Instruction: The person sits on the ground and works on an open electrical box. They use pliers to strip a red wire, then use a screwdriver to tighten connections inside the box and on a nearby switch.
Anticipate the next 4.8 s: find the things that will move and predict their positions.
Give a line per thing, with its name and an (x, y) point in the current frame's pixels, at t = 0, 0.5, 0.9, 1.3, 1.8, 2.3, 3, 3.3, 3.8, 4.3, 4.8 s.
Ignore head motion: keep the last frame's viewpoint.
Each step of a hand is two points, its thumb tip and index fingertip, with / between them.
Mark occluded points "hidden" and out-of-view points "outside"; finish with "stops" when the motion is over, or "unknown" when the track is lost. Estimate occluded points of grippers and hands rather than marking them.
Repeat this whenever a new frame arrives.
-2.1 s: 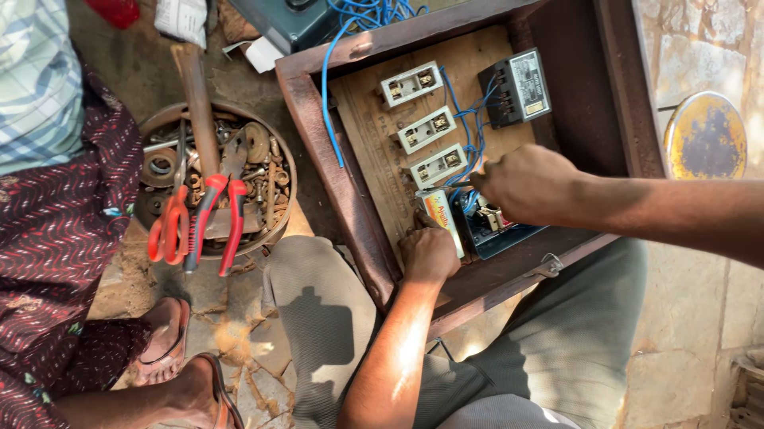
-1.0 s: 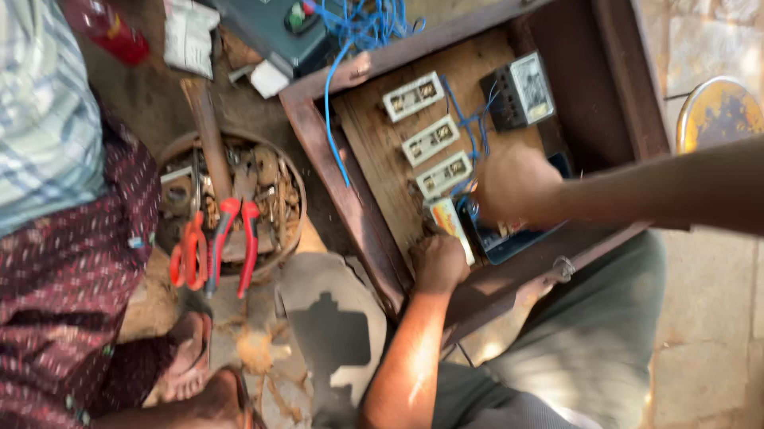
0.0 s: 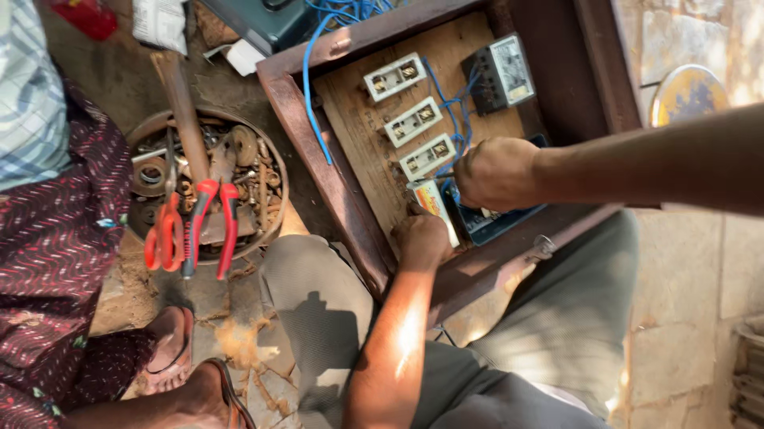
left hand: (441, 246)/(428, 229) (441, 242)/(430, 226) (440, 236)/(428, 212) (437, 219)/(420, 193) (441, 212)/(421, 185) (437, 211)/(415, 182) (440, 240)/(412, 184) (444, 238)/(414, 182) (446, 243)/(410, 183) stops
right hand: (470, 195)/(481, 167) (473, 188)/(476, 167) (473, 179)/(470, 166) (474, 191)/(477, 167) (473, 169)/(476, 155) (484, 169)/(491, 162) (466, 162)/(467, 151) (449, 169)/(474, 161) (480, 179)/(484, 170) (465, 163)/(479, 151) (482, 173)/(484, 149)

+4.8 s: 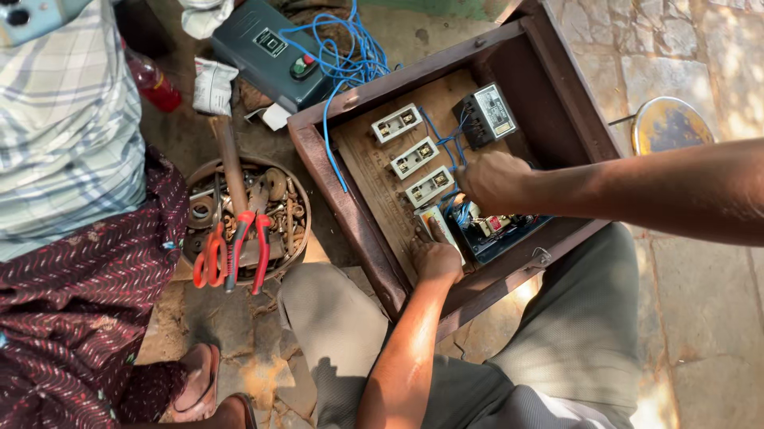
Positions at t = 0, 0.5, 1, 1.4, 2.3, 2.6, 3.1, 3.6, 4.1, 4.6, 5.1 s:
left hand: (455, 275)/(423, 218) (456, 267)/(423, 217) (454, 259)/(424, 218) (454, 268)/(423, 219) (466, 231)/(438, 204) (497, 216)/(476, 182) (482, 210)/(476, 179) (472, 203)/(466, 178) (464, 196)/(459, 173) (460, 185)/(450, 173) (439, 172)/(429, 168)
right hand: (482, 201)/(482, 179) (474, 205)/(489, 193) (466, 199)/(480, 189) (466, 206)/(482, 178) (421, 181)/(436, 153) (446, 139)/(442, 130) (456, 138)/(442, 126) (446, 146)/(433, 123) (438, 141)/(426, 114) (443, 135)/(426, 114) (480, 215)/(472, 216)

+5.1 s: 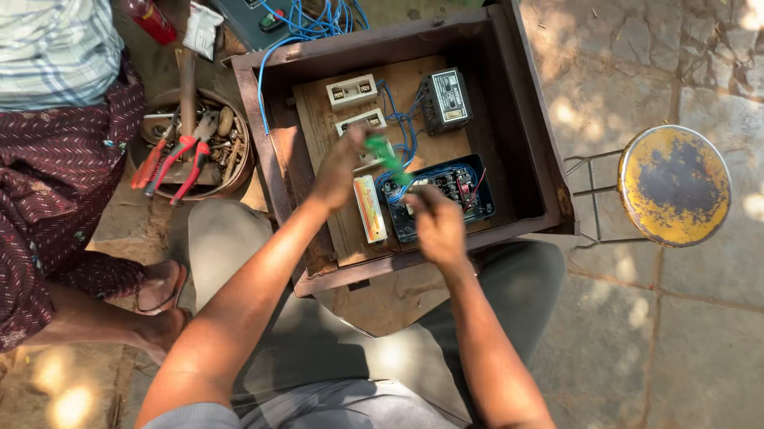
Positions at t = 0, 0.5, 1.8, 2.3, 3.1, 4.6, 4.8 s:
green-handled screwdriver: (403, 179) (491, 168) (568, 220) (570, 219) (529, 218) (485, 256) (483, 261)
short red wire: (479, 184) (479, 184) (479, 184) (461, 206) (410, 235) (450, 232) (449, 241)
left hand: (372, 145)/(376, 143) (377, 216)/(348, 199) (262, 219)/(240, 176) (443, 218)/(438, 203) (394, 232)/(392, 227) (443, 236)/(449, 232) (442, 244)/(448, 239)
right hand: (410, 198)/(407, 199) (487, 176)/(483, 175) (546, 231)/(560, 235) (553, 226)/(556, 228) (525, 215)/(508, 226) (461, 256)/(455, 227) (459, 259)/(464, 249)

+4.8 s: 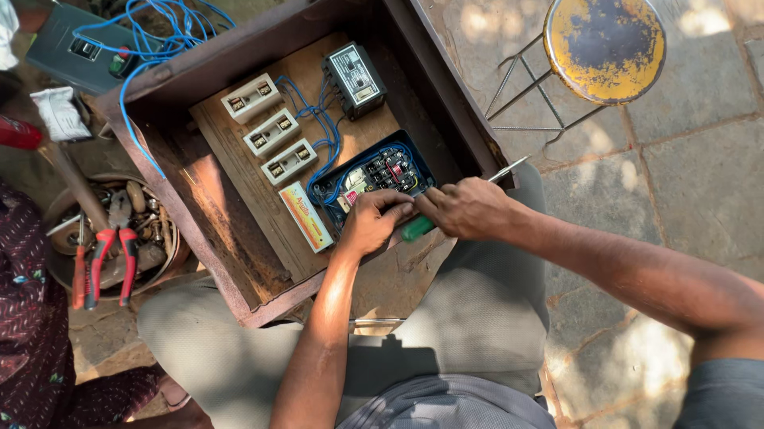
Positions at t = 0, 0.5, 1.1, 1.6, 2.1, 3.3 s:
green-handled screwdriver: (454, 205) (473, 208) (450, 208) (474, 378) (467, 355) (459, 171)
short red wire: (408, 204) (411, 197) (415, 205) (395, 181) (389, 187) (392, 198)
left hand: (407, 209)/(410, 201) (403, 201)/(407, 194) (409, 208)/(412, 201) (391, 184)/(388, 170) (391, 190)/(387, 184) (388, 206)/(384, 191)
right hand: (430, 215)/(431, 202) (453, 214)/(452, 200) (423, 204)/(423, 219) (469, 386)/(463, 369) (458, 362)/(469, 339) (461, 175)/(473, 162)

